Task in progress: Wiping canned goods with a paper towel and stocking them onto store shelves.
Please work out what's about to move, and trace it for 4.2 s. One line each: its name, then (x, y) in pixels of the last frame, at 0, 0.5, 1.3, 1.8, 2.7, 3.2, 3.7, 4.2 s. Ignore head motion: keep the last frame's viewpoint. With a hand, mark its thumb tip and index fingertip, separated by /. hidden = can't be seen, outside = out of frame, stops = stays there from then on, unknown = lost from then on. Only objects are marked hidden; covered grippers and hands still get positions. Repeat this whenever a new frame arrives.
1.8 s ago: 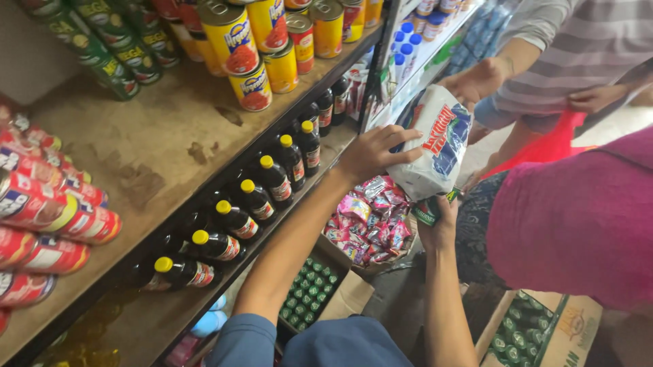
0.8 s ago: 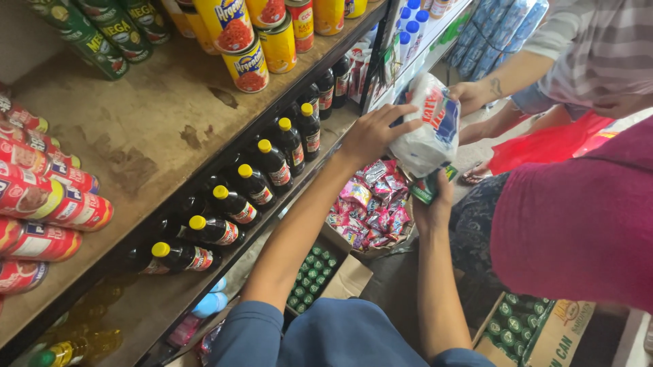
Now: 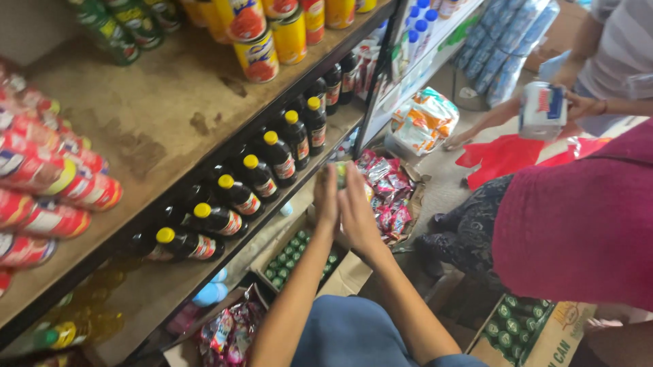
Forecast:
green Mega sardine can: (340, 176) (253, 208) (189, 235) (184, 241) (202, 244) (199, 253) (175, 242) (184, 240)
crumpled white paper towel: hidden (256, 213) (186, 246) (186, 246) (179, 217) (174, 224) (185, 245) (194, 258)
left hand: (334, 166)/(337, 167) (243, 198)/(247, 187) (180, 230)/(195, 209) (169, 236)/(184, 220) (212, 233)/(205, 209) (186, 236)/(204, 209) (169, 243)/(190, 225) (171, 239)/(189, 224)
right hand: (342, 194)/(346, 167) (255, 278)/(243, 223) (207, 319)/(180, 263) (203, 318)/(178, 266) (193, 289)/(166, 236) (188, 294)/(161, 240) (199, 309)/(171, 263) (204, 317)/(179, 272)

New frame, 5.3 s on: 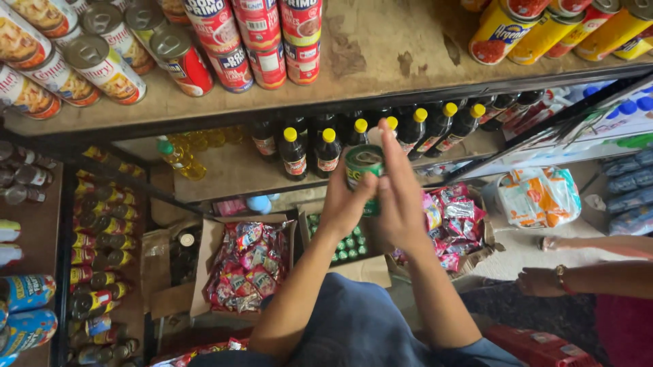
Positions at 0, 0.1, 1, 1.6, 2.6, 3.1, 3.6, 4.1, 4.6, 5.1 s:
green Mega sardine can: (363, 175) (362, 170) (366, 165) (373, 166) (404, 178) (378, 164) (377, 170) (368, 167) (367, 158) (372, 169)
crumpled white paper towel: (377, 138) (399, 156) (362, 183) (371, 178) (421, 167) (382, 180) (390, 176) (384, 172) (379, 171) (392, 183)
left hand: (376, 172)/(372, 143) (392, 191)/(367, 148) (385, 171)/(367, 149) (390, 168)/(381, 148) (418, 175)/(415, 154) (404, 170)/(381, 147) (397, 167)/(382, 150) (390, 165)/(373, 147) (393, 160)/(373, 142) (395, 169)/(379, 147)
right hand: (385, 176)/(390, 132) (403, 170)/(407, 136) (376, 181)/(373, 179) (389, 174)/(378, 172) (425, 168)/(426, 173) (395, 184)/(390, 182) (396, 173)/(395, 170) (388, 173)/(385, 166) (384, 174)/(383, 166) (385, 187)/(388, 152)

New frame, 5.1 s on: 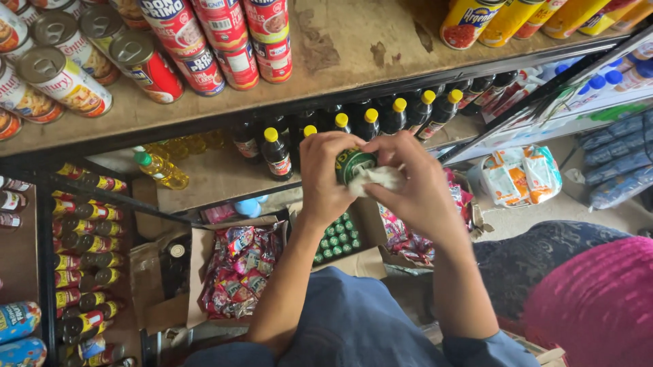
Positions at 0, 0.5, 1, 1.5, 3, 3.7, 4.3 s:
green Mega sardine can: (354, 167) (356, 170) (351, 172) (353, 172) (365, 138) (379, 153) (333, 146)
crumpled white paper towel: (374, 179) (369, 178) (369, 169) (376, 173) (397, 160) (413, 157) (352, 148)
left hand: (377, 165)/(359, 145) (384, 176)/(363, 153) (372, 170)/(355, 149) (365, 170)/(354, 149) (354, 113)/(373, 122) (370, 125)/(390, 138) (321, 125)/(342, 134)
right hand: (369, 184)/(368, 150) (364, 187)/(364, 132) (366, 175)/(358, 143) (365, 182)/(359, 147) (402, 175)/(386, 158) (412, 165)/(397, 168) (355, 155)/(343, 162)

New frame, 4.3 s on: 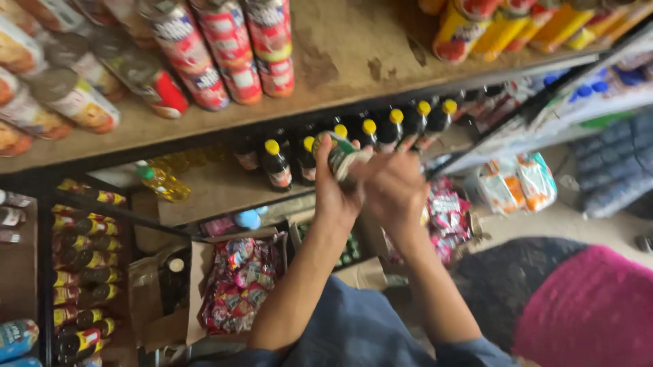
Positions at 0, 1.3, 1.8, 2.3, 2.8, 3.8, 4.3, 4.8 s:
green Mega sardine can: (340, 158) (335, 145) (338, 142) (338, 142) (347, 146) outside outside outside
crumpled white paper towel: (359, 159) (352, 148) (343, 164) (344, 163) (363, 153) (373, 78) stops
left hand: (328, 138)/(349, 146) (328, 120)/(349, 129) (330, 117)/(354, 128) (330, 119)/(350, 130) (337, 123)/(357, 132) (397, 8)/outside outside (386, 27)/outside
right hand: (362, 166)/(350, 173) (359, 150)/(350, 160) (356, 158)/(346, 169) (359, 158)/(348, 168) (366, 151)/(357, 159) (378, 83)/(377, 72) (380, 80)/(379, 71) (370, 82)/(376, 73)

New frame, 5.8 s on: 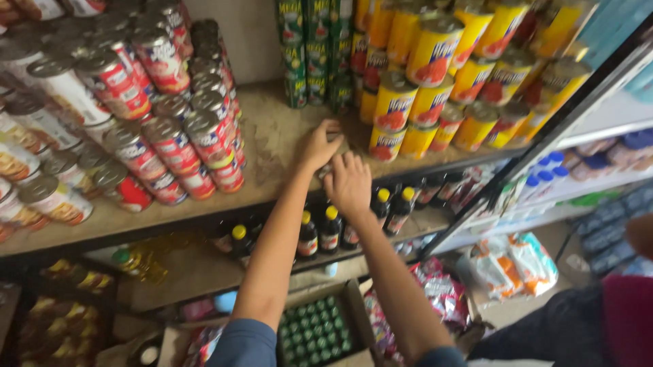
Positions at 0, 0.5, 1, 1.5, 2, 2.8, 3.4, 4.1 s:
crumpled white paper towel: (325, 173) (344, 233) (370, 331) (374, 355) (371, 366) (371, 346) (341, 319) (338, 266)
green Mega sardine can: hidden hidden hidden (357, 345) (357, 345) (347, 326) (328, 312) (323, 288)
left hand: (344, 140)/(339, 126) (340, 247)/(339, 225) (363, 329)/(368, 320) (354, 356)/(355, 347) (347, 342)/(353, 335) (350, 337)/(345, 320) (320, 308)/(326, 295) (326, 264)/(332, 254)
right hand: (329, 177)/(334, 167) (350, 224)/(349, 222) (362, 333)/(373, 319) (371, 361)/(377, 349) outside/(372, 362) (369, 350)/(374, 343) (336, 354)/(330, 330) (321, 318)/(325, 279)

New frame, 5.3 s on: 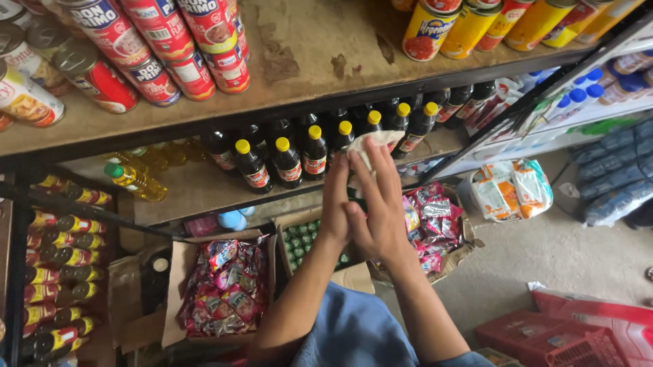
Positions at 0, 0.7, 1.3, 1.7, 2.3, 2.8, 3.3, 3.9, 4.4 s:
crumpled white paper towel: (373, 146) (362, 158) (346, 169) (346, 161) (369, 148) (374, 152) (338, 158) (284, 185) (193, 183)
green Mega sardine can: (355, 181) (343, 172) (325, 152) (325, 168) (342, 175) (347, 187) (312, 179) (257, 183) (159, 199)
left hand: (349, 161)/(353, 143) (329, 155)/(337, 152) (317, 141)/(326, 132) (310, 192)/(319, 156) (339, 163)/(341, 154) (341, 177)/(338, 159) (305, 157)/(308, 149) (268, 178)/(273, 165) (177, 179)/(185, 166)
right hand: (345, 210)/(350, 159) (340, 216)/(347, 169) (322, 236)/(322, 184) (319, 224)/(323, 171) (345, 214)/(350, 160) (342, 213)/(347, 159) (312, 221)/(320, 165) (270, 243)/(268, 191) (183, 242)/(171, 192)

